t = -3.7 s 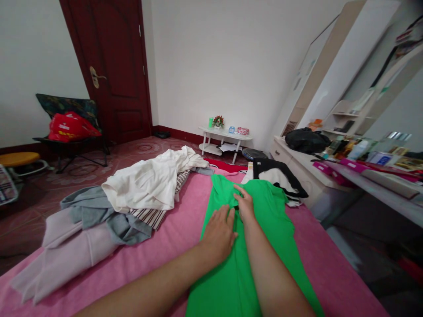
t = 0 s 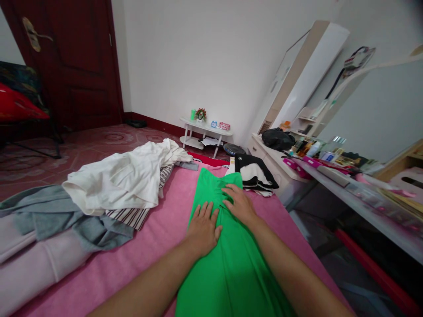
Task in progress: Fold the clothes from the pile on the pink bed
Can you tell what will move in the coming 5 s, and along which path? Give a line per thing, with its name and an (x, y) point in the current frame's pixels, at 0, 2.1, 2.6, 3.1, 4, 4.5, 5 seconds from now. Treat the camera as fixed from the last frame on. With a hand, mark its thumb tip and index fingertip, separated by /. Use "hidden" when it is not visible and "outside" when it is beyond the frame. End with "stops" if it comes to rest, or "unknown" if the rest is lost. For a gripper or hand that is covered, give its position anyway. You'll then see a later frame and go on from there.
green shirt: (226, 251) (222, 260) (224, 270) (224, 252) (216, 247) (214, 240) (232, 161)
left hand: (223, 227)/(219, 210) (188, 254)/(203, 259) outside (204, 220)/(201, 218) (186, 287)/(193, 264) (202, 199)/(202, 186) (219, 133)/(213, 112)

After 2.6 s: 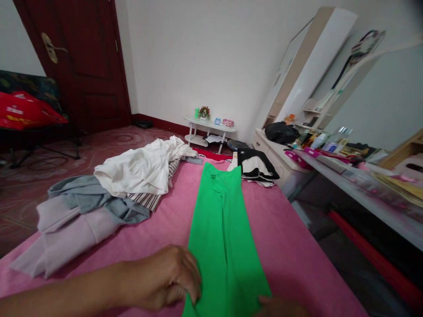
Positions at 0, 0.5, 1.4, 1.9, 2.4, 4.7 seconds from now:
green shirt: (223, 236) (226, 225) (219, 219) (219, 220) (231, 151) (231, 189)
left hand: (195, 316)/outside (207, 200)/(204, 201) (193, 248)/(199, 236) (206, 188)/(206, 177) (218, 128)/(213, 109) (246, 237)/(251, 232)

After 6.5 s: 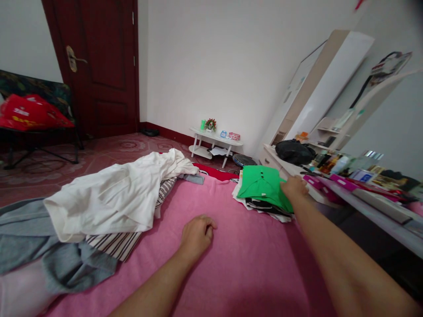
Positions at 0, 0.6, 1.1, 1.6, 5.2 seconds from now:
white T-shirt: (107, 199) (107, 199) (107, 199) (113, 196) (255, 285)
left hand: (208, 229)/(216, 228) (208, 230)/(216, 228) (213, 245)/(219, 238) (127, 206)/(116, 185) outside/(231, 237)

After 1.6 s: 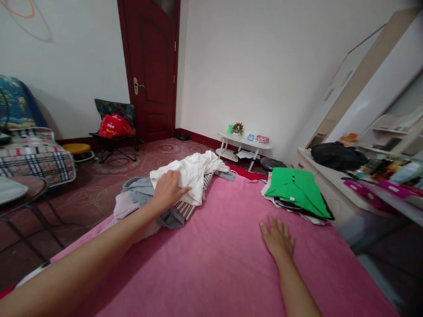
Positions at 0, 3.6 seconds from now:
white T-shirt: (182, 179) (281, 239)
left hand: (190, 186)/(183, 172) (270, 285)/(264, 210)
right hand: (264, 223)/(271, 217) (331, 214)/(339, 215)

